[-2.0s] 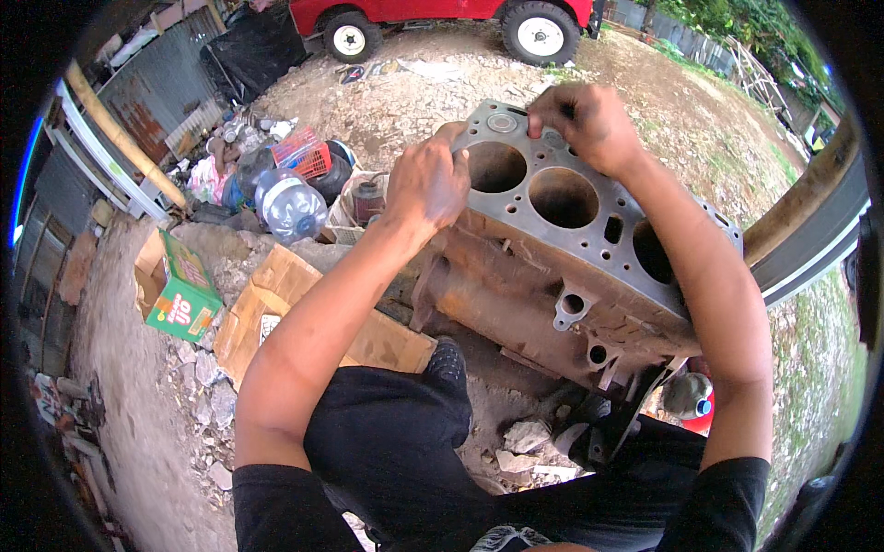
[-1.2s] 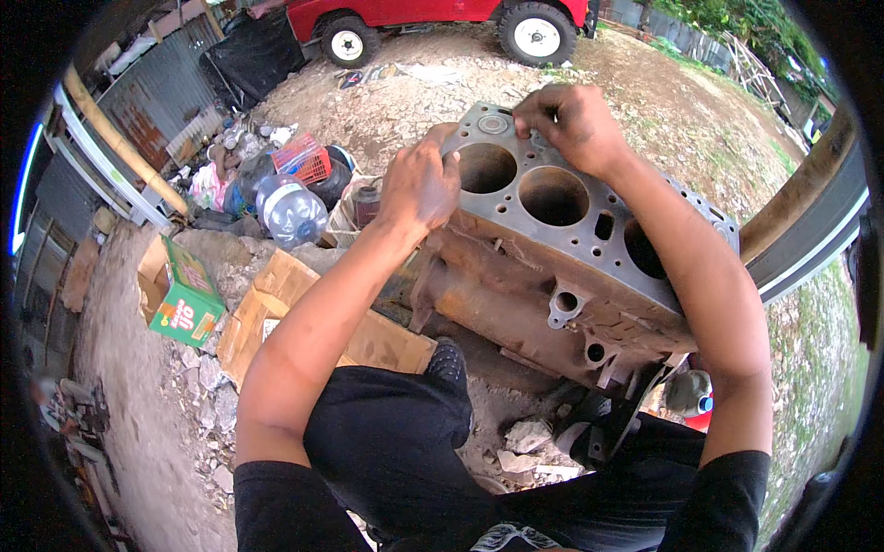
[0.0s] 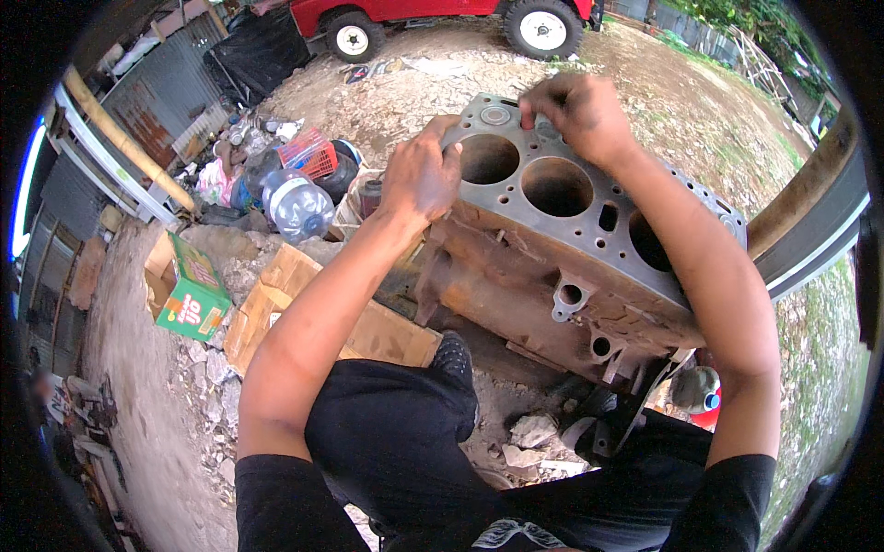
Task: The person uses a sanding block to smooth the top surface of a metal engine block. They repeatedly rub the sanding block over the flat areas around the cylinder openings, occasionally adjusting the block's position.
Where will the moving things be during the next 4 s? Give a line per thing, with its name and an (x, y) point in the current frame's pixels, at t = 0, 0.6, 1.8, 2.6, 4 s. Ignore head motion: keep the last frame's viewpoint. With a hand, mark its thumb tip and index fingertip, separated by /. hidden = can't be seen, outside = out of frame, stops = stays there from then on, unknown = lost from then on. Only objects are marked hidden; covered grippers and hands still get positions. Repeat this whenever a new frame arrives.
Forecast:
reddish piece of sandpaper: (528, 115) (522, 118) (525, 122) (550, 81) (526, 86)
left hand: (456, 146)/(455, 124) (457, 147)/(453, 124) (455, 152)/(454, 130) (468, 129)/(466, 107) (515, 92)/(520, 87)
right hand: (528, 104)/(527, 105) (523, 110)/(523, 107) (525, 109)/(526, 115) (565, 58)/(567, 54) (531, 102)/(520, 67)

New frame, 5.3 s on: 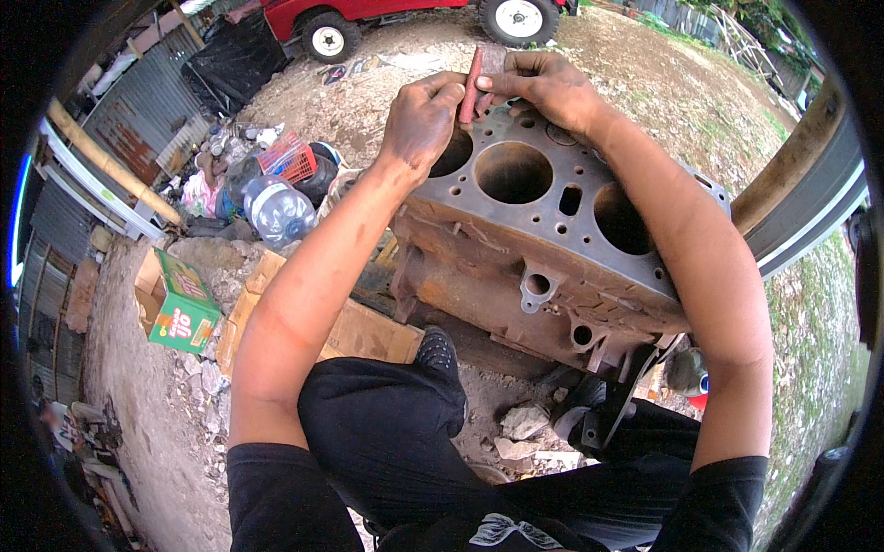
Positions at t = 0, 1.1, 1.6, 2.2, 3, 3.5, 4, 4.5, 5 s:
left hand: (463, 81)/(482, 87) (452, 72)/(466, 78) (474, 85)/(480, 97) (488, 103)/(481, 95) (467, 86)/(462, 80) (465, 88)/(451, 73) (450, 77)/(456, 81) (464, 96)/(458, 82) (458, 96)/(454, 86)
right hand: (479, 85)/(488, 85) (484, 93)/(483, 65) (479, 76)/(487, 53) (478, 74)/(486, 55) stops

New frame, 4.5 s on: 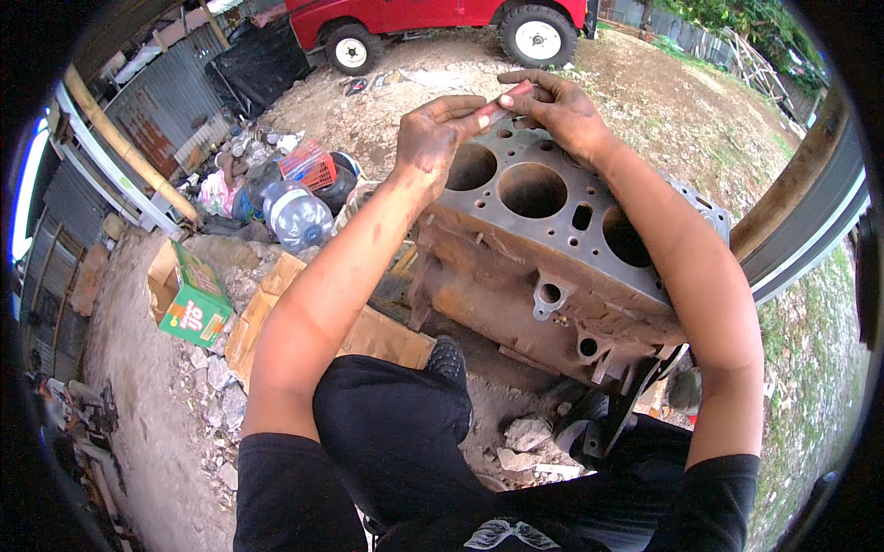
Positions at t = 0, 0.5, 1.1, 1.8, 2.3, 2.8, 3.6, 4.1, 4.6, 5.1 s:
reddish piece of sandpaper: (503, 103) (505, 98) (520, 113) (514, 131) (512, 126) (509, 128) (510, 123) (506, 129) stops
left hand: (488, 119)/(482, 105) (482, 118)/(479, 108) (477, 126)/(489, 116) (469, 138)/(480, 120) (467, 140)/(479, 123) (461, 138)/(481, 122) (466, 134)/(480, 121) (477, 130)/(477, 121) stops
right hand: (503, 102)/(501, 82) (506, 100)/(503, 80) (518, 113)/(518, 114) (509, 134)/(515, 125) (511, 123)/(511, 123) (511, 120)/(508, 116) (514, 110)/(508, 109) (510, 122)/(507, 121) (511, 119)/(509, 118) (514, 108)/(511, 109)

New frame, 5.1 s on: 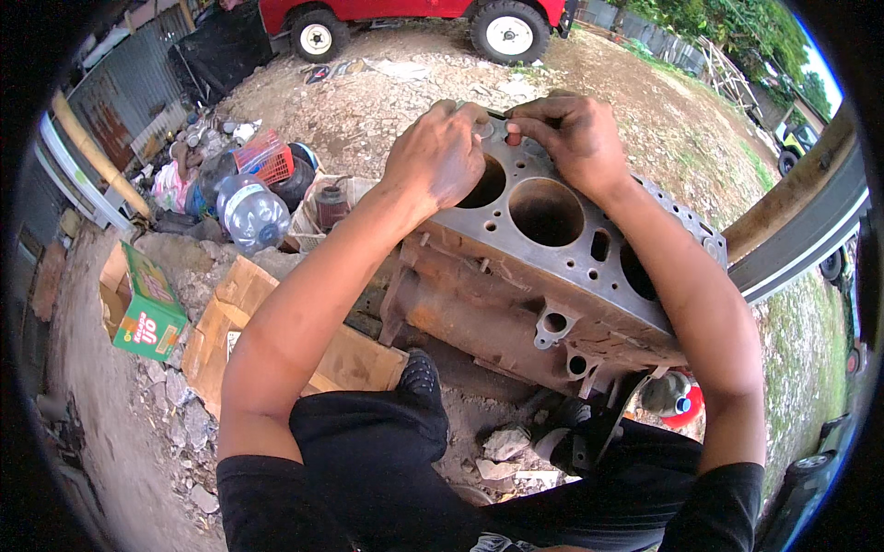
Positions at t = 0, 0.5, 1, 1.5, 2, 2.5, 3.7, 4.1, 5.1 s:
reddish piece of sandpaper: (514, 137) (513, 125) (517, 136) (508, 135) (515, 132) (514, 134) (528, 110) (531, 105) (506, 92)
left hand: (471, 135)/(475, 120) (464, 133)/(474, 120) (466, 135)/(477, 122) (464, 134)/(474, 119) (467, 134)/(477, 117) (463, 147)/(481, 121) (471, 136)/(476, 117) (487, 131)/(483, 106) (482, 114)/(467, 106)
right hand: (523, 112)/(518, 113) (514, 116)/(517, 123) (511, 124)/(518, 130) (507, 126)/(516, 134) (508, 119)/(512, 128) (514, 120)/(519, 132) (543, 83)/(542, 87) (547, 77)/(547, 72) (504, 116)/(497, 91)

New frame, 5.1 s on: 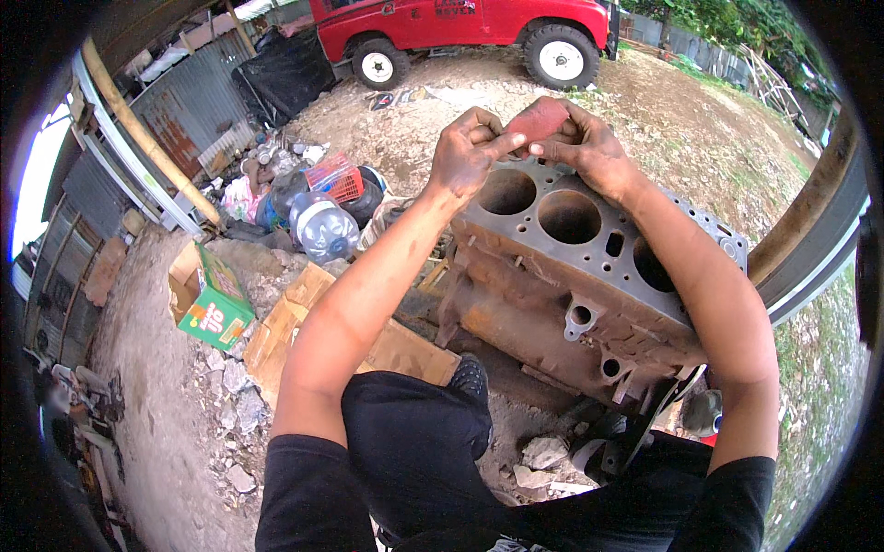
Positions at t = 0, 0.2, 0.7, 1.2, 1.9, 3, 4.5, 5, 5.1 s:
reddish piece of sandpaper: (536, 121) (528, 123) (526, 125) (525, 122) (523, 126) (527, 130) (529, 147) (541, 157) (538, 156)
left hand: (519, 141)/(507, 134) (514, 133)/(505, 129) (508, 136)/(497, 132) (503, 131)/(503, 122) (513, 142)/(500, 123) (532, 156)/(519, 150) (525, 151)/(519, 155) stops
right hand: (533, 141)/(530, 120) (529, 137)/(530, 124) (531, 128)/(536, 124) (530, 131)/(538, 127) (532, 122)/(521, 108) (522, 131)/(521, 118) (531, 146)/(533, 137) (541, 150)/(538, 141) (542, 149)/(539, 142)

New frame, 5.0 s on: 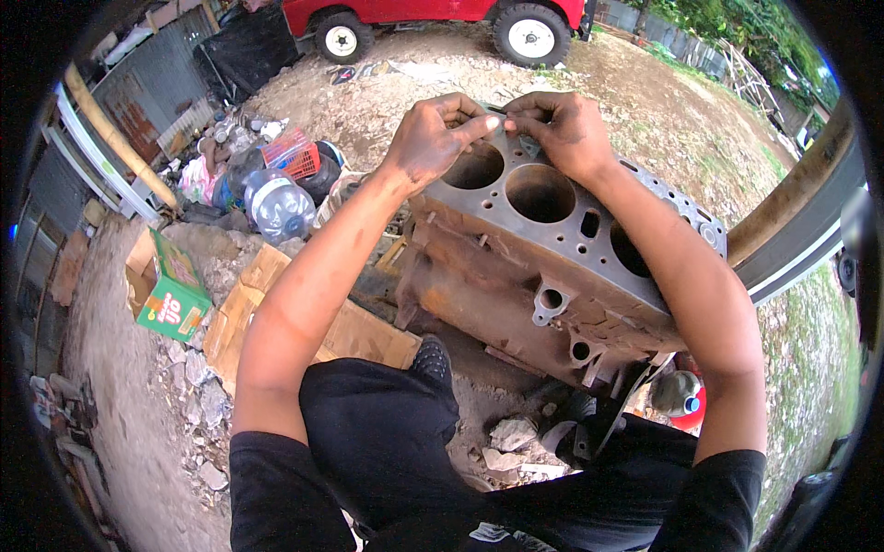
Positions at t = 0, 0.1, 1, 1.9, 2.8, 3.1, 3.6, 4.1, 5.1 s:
reddish piece of sandpaper: (510, 127) (507, 126) (507, 128) (514, 118) (514, 124) (512, 126) (516, 116) (508, 104) (512, 123)
left hand: (493, 123)/(487, 128) (495, 121)/(488, 126) (441, 130)/(455, 96) (452, 134)/(472, 109) (458, 133)/(466, 101) (458, 131)/(467, 102) (453, 131)/(467, 104) (455, 130)/(469, 105) (461, 132)/(475, 115)
right hand: (510, 119)/(508, 110) (511, 118)/(508, 111) (506, 120)/(508, 113) (516, 114)/(516, 114) (514, 118)/(517, 116) (513, 119)/(515, 117) (518, 105)/(519, 104) (519, 85)/(522, 85) (512, 109)/(511, 112)

